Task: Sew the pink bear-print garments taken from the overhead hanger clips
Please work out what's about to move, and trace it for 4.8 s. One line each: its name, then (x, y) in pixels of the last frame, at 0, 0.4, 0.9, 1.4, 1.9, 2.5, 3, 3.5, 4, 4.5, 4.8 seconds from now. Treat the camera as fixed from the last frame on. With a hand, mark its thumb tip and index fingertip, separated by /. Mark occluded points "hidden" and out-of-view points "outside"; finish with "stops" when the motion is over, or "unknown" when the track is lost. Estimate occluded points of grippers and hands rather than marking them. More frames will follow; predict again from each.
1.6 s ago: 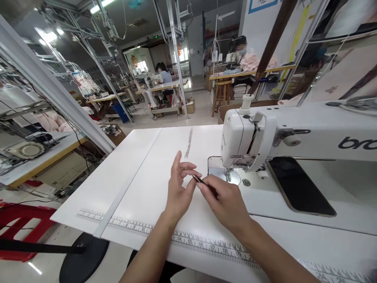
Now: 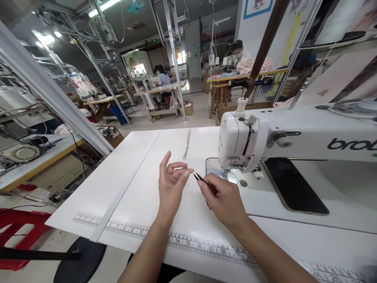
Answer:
red thread snips with black blades: (206, 185) (204, 187) (199, 189) (201, 195) (202, 197) (203, 196) (204, 196) (206, 193) (209, 193) (209, 187) (208, 185)
left hand: (190, 172)/(171, 153) (184, 168)/(172, 154) (180, 166)/(180, 156) (178, 166)/(180, 167) (182, 168)/(183, 174) (188, 171)/(191, 171) (189, 171)/(190, 171) (191, 172)/(192, 173) (191, 173)/(194, 174) stops
right hand: (202, 183)/(209, 195) (198, 185)/(207, 196) (193, 187)/(200, 198) (194, 184)/(200, 196) (194, 182)/(200, 195) (197, 178)/(202, 192) (197, 178)/(202, 192) (199, 177)/(202, 189) (200, 177)/(206, 189) (201, 181)/(212, 193) (203, 183)/(211, 195)

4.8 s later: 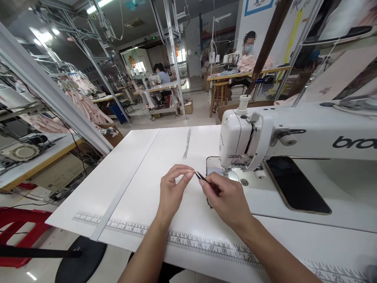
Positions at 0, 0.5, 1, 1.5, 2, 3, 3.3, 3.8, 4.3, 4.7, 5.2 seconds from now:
red thread snips with black blades: (209, 185) (209, 184) (209, 183) (209, 184) (209, 184) (206, 184) (205, 176) (203, 181) (201, 185) (200, 187) (201, 190)
left hand: (192, 173)/(196, 174) (192, 173)/(195, 173) (192, 173)/(195, 173) (193, 175)/(196, 174) (192, 174)/(196, 173) (184, 167)/(186, 170) (191, 171)/(192, 173) (197, 184)/(202, 194) (194, 186)/(199, 197) (193, 186)/(196, 199) (193, 185)/(195, 199)
right hand: (204, 182)/(211, 194) (202, 181)/(212, 194) (203, 181)/(211, 193) (204, 181)/(211, 194) (204, 181)/(211, 193) (202, 183)/(205, 192) (207, 177)/(202, 179) (206, 180)/(206, 187) (204, 182)/(206, 191) stops

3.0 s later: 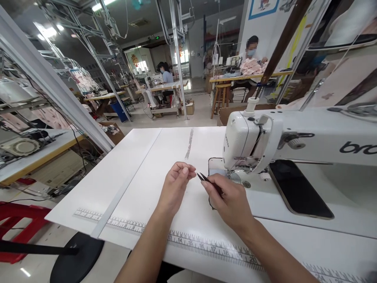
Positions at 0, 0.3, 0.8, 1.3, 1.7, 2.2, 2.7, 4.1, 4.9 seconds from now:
red thread snips with black blades: (210, 184) (209, 177) (207, 182) (205, 185) (204, 187) (205, 190) (208, 188) (193, 185) (193, 187)
left hand: (188, 167)/(190, 170) (195, 171)/(196, 172) (202, 184)/(206, 194) (199, 186)/(203, 198) (198, 185)/(201, 199) (198, 185)/(199, 199) (198, 173)/(202, 175) (200, 179)/(198, 185) (202, 188)/(198, 194)
right hand: (207, 183)/(210, 192) (212, 177)/(206, 179) (210, 180)/(210, 187) (209, 182)/(210, 191) (209, 184)/(209, 192) (210, 188)/(211, 193) (207, 178)/(208, 189) (226, 168)/(229, 176) (216, 183)/(230, 189)

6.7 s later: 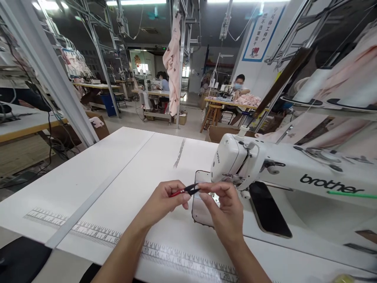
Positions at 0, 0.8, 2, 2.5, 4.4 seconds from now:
red thread snips with black blades: (183, 191) (180, 191) outside outside outside
left hand: (190, 194)/(187, 200) (197, 196)/(199, 193) outside outside outside
right hand: (204, 192)/(212, 195) (201, 196)/(209, 202) unknown

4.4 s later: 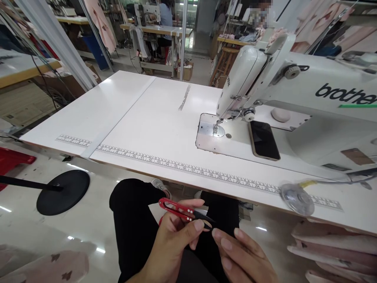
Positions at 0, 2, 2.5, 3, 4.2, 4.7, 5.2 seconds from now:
left hand: (202, 219)/(201, 203) (205, 217)/(200, 195) (205, 224)/(204, 204) (203, 230)/(201, 205) (202, 215)/(195, 198) (201, 216)/(197, 200) (200, 216)/(194, 202)
right hand: (234, 257)/(222, 264) (223, 241)/(226, 258) unknown

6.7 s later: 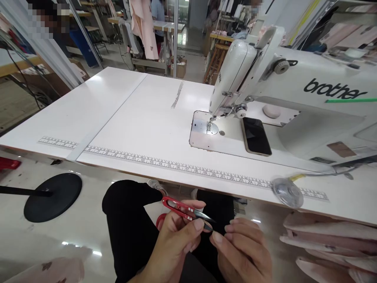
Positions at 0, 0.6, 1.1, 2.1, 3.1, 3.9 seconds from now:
red thread snips with black blades: (188, 212) (190, 214) (187, 216) (185, 211) (181, 214) (178, 220)
left hand: (202, 217)/(200, 206) (202, 221)/(204, 209) (202, 224)/(201, 210) (200, 215)/(198, 203) (200, 222)/(193, 206) (201, 223)/(191, 209)
right hand: (212, 234)/(214, 242) (219, 244)/(212, 245) unknown

